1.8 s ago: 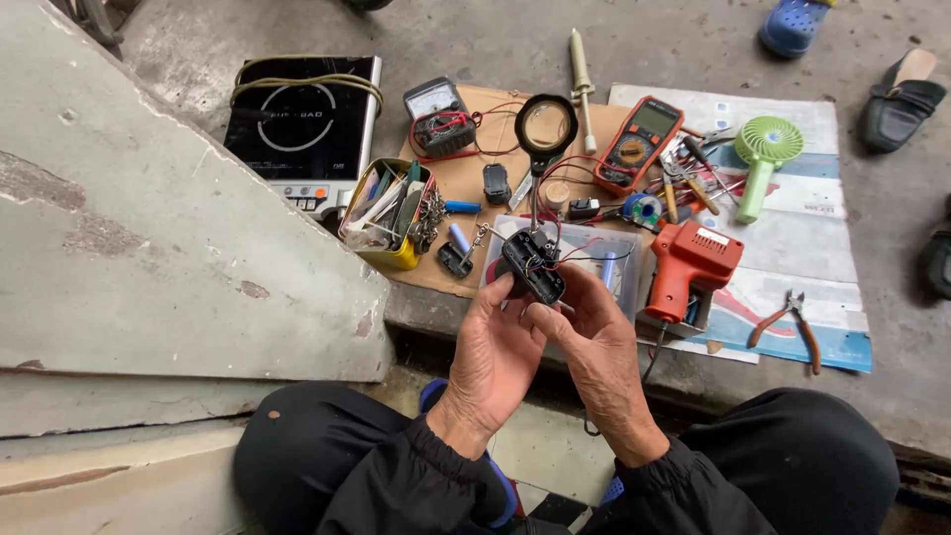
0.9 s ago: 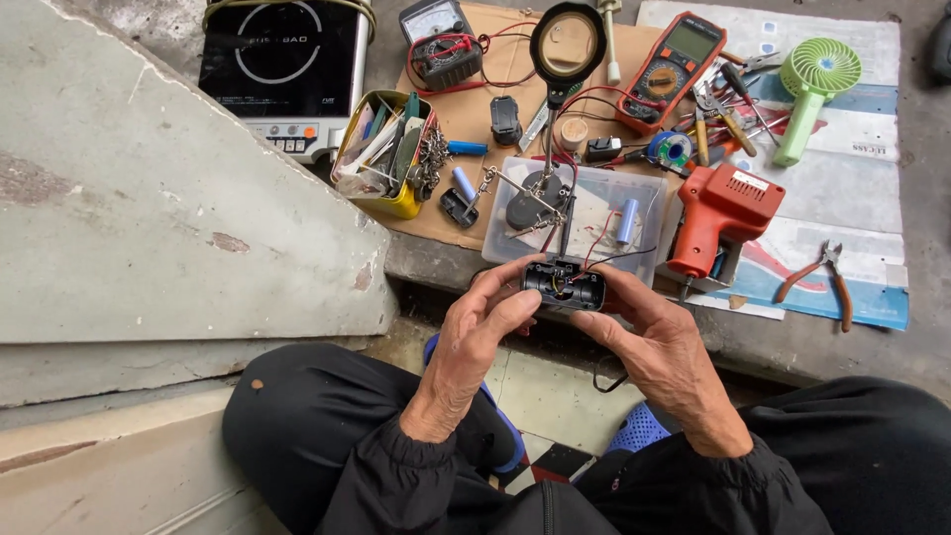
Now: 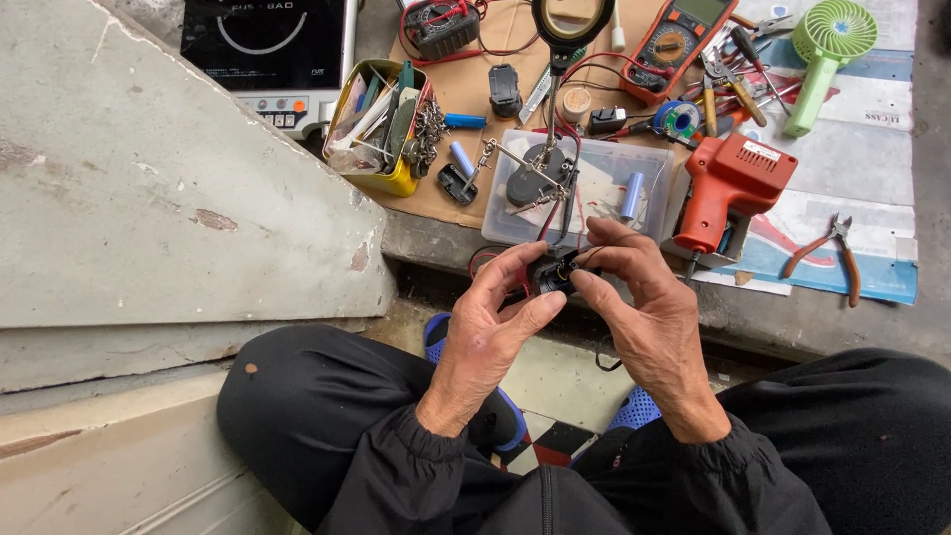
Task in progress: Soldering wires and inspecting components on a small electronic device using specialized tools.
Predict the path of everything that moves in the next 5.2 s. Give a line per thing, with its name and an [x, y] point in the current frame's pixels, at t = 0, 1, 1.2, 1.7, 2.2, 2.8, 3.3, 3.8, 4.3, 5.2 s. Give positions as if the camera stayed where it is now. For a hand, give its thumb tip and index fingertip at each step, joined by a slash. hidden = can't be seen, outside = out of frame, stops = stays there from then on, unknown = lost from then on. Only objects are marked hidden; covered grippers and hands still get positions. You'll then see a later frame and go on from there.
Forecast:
black and pink headlamp housing with wires: [551, 272] [564, 272] [561, 271] [552, 280] [552, 280] [551, 280] [558, 279] [551, 285] [544, 290] [543, 294]
left hand: [555, 298]/[545, 247] [561, 304]/[542, 248] [553, 298]/[541, 251] [539, 292]/[538, 264] [540, 297]/[536, 256] [536, 293]/[536, 258] [541, 292]/[541, 256] [541, 300]/[536, 262] stops
right hand: [580, 280]/[579, 268] [595, 274]/[593, 270] [592, 275]/[592, 272] [576, 282]/[577, 277] [576, 282]/[577, 278] [574, 284]/[577, 282] [585, 280]/[585, 273] [572, 292]/[577, 286] [563, 298]/[566, 296] [566, 300]/[568, 295]

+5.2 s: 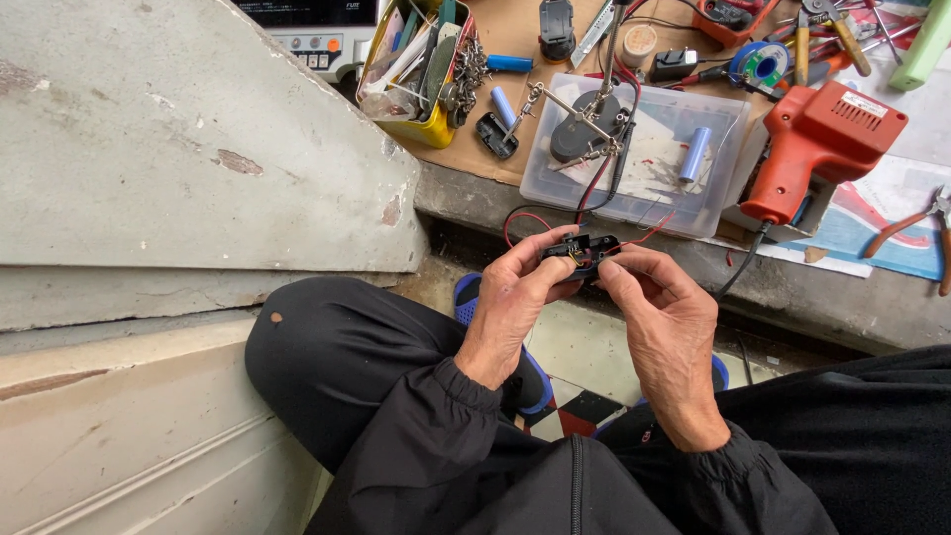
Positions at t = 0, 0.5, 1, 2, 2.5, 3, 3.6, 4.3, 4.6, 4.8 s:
left hand: [574, 264]/[574, 227] [557, 253]/[575, 219] [563, 253]/[576, 220] [579, 261]/[575, 230] [577, 263]/[574, 231] [575, 264]/[574, 233] [581, 266]/[575, 232] stops

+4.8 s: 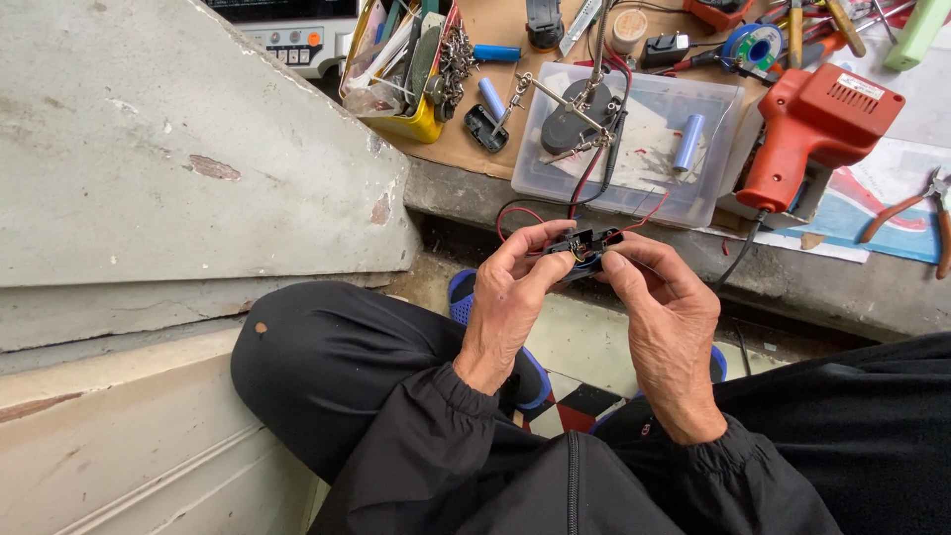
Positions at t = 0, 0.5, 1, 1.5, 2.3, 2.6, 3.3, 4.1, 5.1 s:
left hand: [575, 255]/[572, 222] [577, 259]/[573, 225] [586, 266]/[572, 233] [583, 267]/[577, 233] [590, 268]/[578, 242] [595, 269]/[580, 243] [584, 266]/[575, 249] [589, 275]/[572, 235] [568, 260]/[580, 232]
right hand: [608, 253]/[608, 246] [611, 255]/[612, 246] [605, 253]/[605, 248] [601, 256]/[603, 251] [606, 251]/[616, 243] [609, 249]/[624, 226] [632, 245]/[647, 216] [604, 246]/[603, 240] [623, 233]/[630, 210]

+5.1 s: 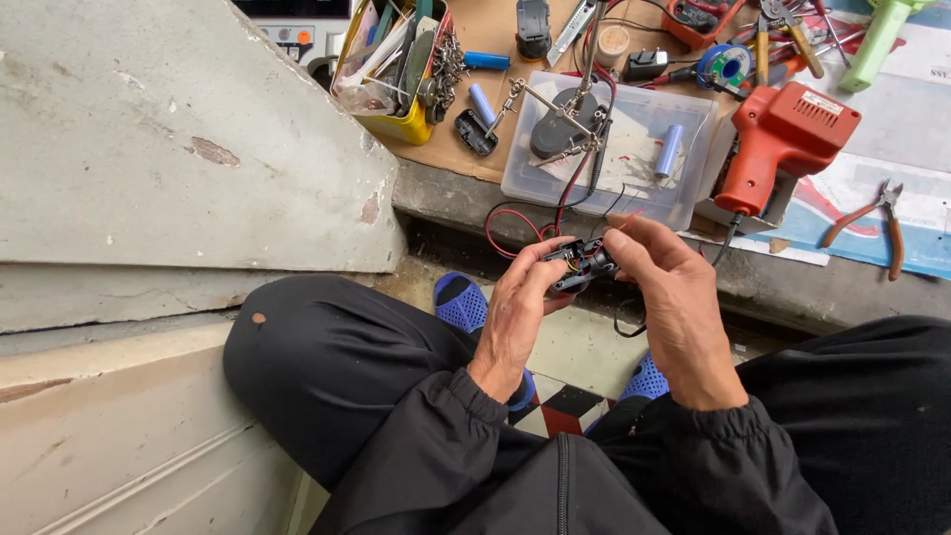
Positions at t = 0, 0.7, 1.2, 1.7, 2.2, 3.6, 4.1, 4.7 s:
left hand: [558, 263]/[568, 237] [581, 268]/[574, 252] [572, 258]/[563, 244] [571, 268]/[563, 245] [579, 283]/[566, 240] [590, 282]/[563, 251] [595, 287]/[570, 257] [594, 290]/[572, 255]
right hand: [610, 237]/[615, 216] [593, 241]/[592, 234] [593, 263]/[592, 253] [592, 261]/[591, 250] [598, 260]/[596, 250] [603, 259]/[605, 248] [602, 258]/[603, 258] [602, 262]/[602, 262]

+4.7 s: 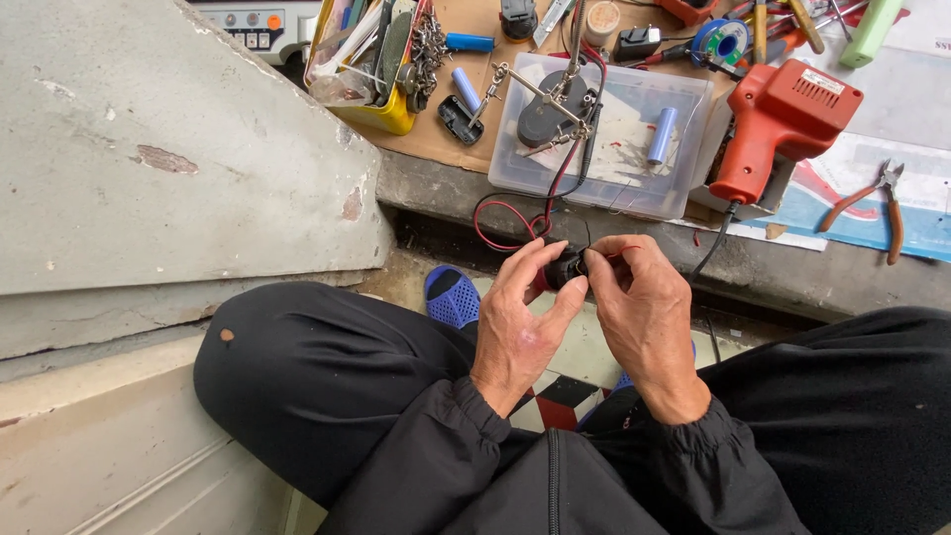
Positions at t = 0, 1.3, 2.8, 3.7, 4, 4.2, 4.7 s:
black and pink headlamp housing with wires: [563, 267] [571, 256] [568, 258] [551, 257] [545, 260] stops
left hand: [585, 282]/[562, 245] [577, 294]/[566, 239] [559, 298]/[548, 234] [544, 261]/[537, 234] [538, 263]/[534, 239] stops
right hand: [593, 251]/[593, 251] [599, 256]/[602, 231] [586, 268]/[585, 228] [578, 260]/[571, 238] [569, 268]/[565, 246] [565, 270]/[561, 255] [595, 263]/[603, 225]

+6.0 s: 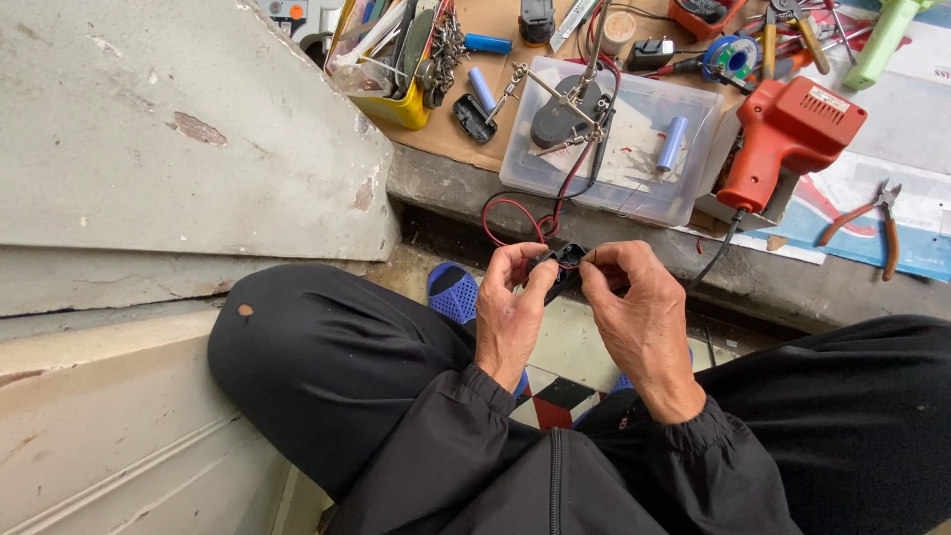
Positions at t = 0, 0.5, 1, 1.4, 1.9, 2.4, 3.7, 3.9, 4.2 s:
left hand: [555, 267]/[543, 250] [555, 267]/[549, 251] [550, 278]/[546, 261] [548, 272]/[543, 259] [540, 263]/[532, 252] [531, 255]/[529, 250] [549, 244]/[542, 238] stops
right hand: [589, 266]/[587, 259] [585, 268]/[583, 267] [587, 263]/[585, 255] [581, 252]/[587, 232] [589, 262]/[580, 248] [579, 278]/[572, 258] [571, 263]/[571, 249] [565, 264]/[563, 248] [562, 263]/[561, 247]

